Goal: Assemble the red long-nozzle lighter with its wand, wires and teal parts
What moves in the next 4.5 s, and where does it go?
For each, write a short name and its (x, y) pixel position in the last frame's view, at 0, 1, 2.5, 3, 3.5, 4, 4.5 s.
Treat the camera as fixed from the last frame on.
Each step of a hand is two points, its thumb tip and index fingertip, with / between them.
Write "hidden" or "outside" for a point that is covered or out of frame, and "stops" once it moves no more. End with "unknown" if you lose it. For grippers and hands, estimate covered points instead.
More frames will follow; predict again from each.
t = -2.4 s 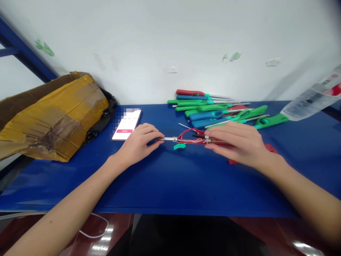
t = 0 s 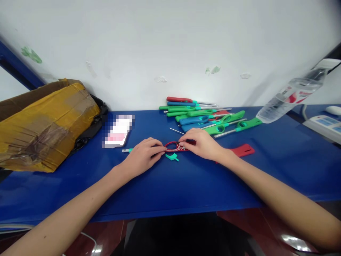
right hand: (180, 143)/(178, 145) (183, 145)/(177, 146) (184, 145)/(184, 147) (185, 147)/(181, 146) (185, 152)/(182, 153) (184, 152)/(181, 152) (190, 143)/(184, 141)

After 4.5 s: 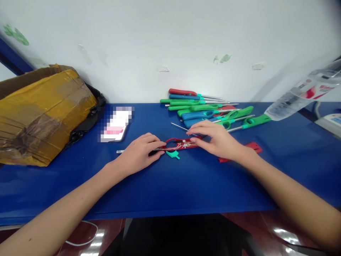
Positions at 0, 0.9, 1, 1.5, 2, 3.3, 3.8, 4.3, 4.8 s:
left hand: (163, 151)/(168, 146) (161, 151)/(166, 146) (161, 151)/(166, 146) (163, 154)/(169, 151) (163, 154)/(169, 151) (175, 147)/(180, 146) (176, 148)/(181, 148) (175, 147)/(181, 146) (174, 145)/(180, 144)
right hand: (193, 139)/(186, 137) (195, 146)/(185, 146) (195, 148)/(186, 147) (187, 145)/(180, 144) (186, 144)/(182, 147) (190, 152)/(184, 146) (190, 152)/(183, 148) (190, 153)/(183, 148) (189, 152)/(184, 151)

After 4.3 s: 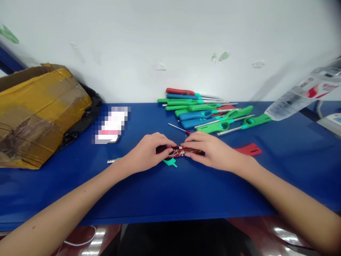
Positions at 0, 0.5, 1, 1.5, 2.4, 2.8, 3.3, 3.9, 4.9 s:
small black piezo igniter: (177, 148) (175, 146) (173, 144) (170, 142) (175, 146) (173, 146) (167, 140) (166, 138) (174, 141)
left hand: (171, 149)/(178, 148) (170, 147)/(176, 146) (168, 144)/(173, 143) (166, 142)/(171, 141) (174, 156)/(177, 139) (174, 153)/(178, 142) (173, 149)/(175, 145) (162, 156)/(165, 152) (157, 156)/(162, 153)
right hand: (187, 155)/(180, 150) (186, 154)/(181, 153) (187, 154)/(182, 153) (187, 154)/(182, 153) (188, 154)/(182, 154) (183, 156)/(174, 157) (182, 156)/(177, 160) (182, 154)/(177, 155) (190, 152)/(183, 153)

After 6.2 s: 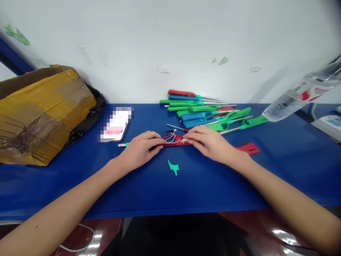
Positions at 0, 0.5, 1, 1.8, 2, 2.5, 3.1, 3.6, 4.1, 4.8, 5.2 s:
right hand: (190, 141)/(183, 138) (191, 143)/(183, 141) (191, 143)/(183, 142) (192, 142)/(183, 141) (193, 143)/(184, 142) (192, 144)/(183, 141) (185, 147)/(178, 147) (186, 147)/(174, 147) (185, 147)/(174, 147) (185, 148)/(173, 148) (183, 149)/(176, 148)

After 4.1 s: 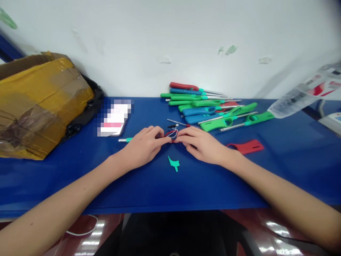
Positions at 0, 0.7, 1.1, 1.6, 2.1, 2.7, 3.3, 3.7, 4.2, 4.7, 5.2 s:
left hand: (162, 142)/(171, 142) (163, 143)/(168, 144) (163, 143)/(166, 145) (163, 144)/(166, 146) (164, 143)/(168, 135) (164, 143)/(168, 140) (164, 143)/(167, 138) (155, 143)/(159, 142) (155, 144)/(157, 143) (155, 142)/(159, 144) (159, 146)/(162, 140)
right hand: (186, 143)/(174, 143) (186, 144)/(174, 144) (184, 145)/(177, 144) (188, 145)/(184, 142) (192, 140)/(187, 139) (192, 141)/(187, 140) (193, 141)/(186, 139) (197, 143)/(191, 141) (196, 142)/(190, 141) stops

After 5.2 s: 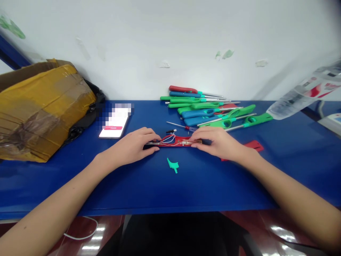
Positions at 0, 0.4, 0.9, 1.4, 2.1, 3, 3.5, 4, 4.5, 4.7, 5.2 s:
right hand: (193, 144)/(189, 145) (195, 146)/(188, 145) (202, 134)/(192, 134) (194, 148)/(187, 132) (193, 149)/(188, 139) (192, 145)/(187, 143) (197, 143)/(193, 143) (191, 136)/(184, 134) (168, 133)/(160, 131) (171, 134)/(163, 131) (174, 138)/(171, 137)

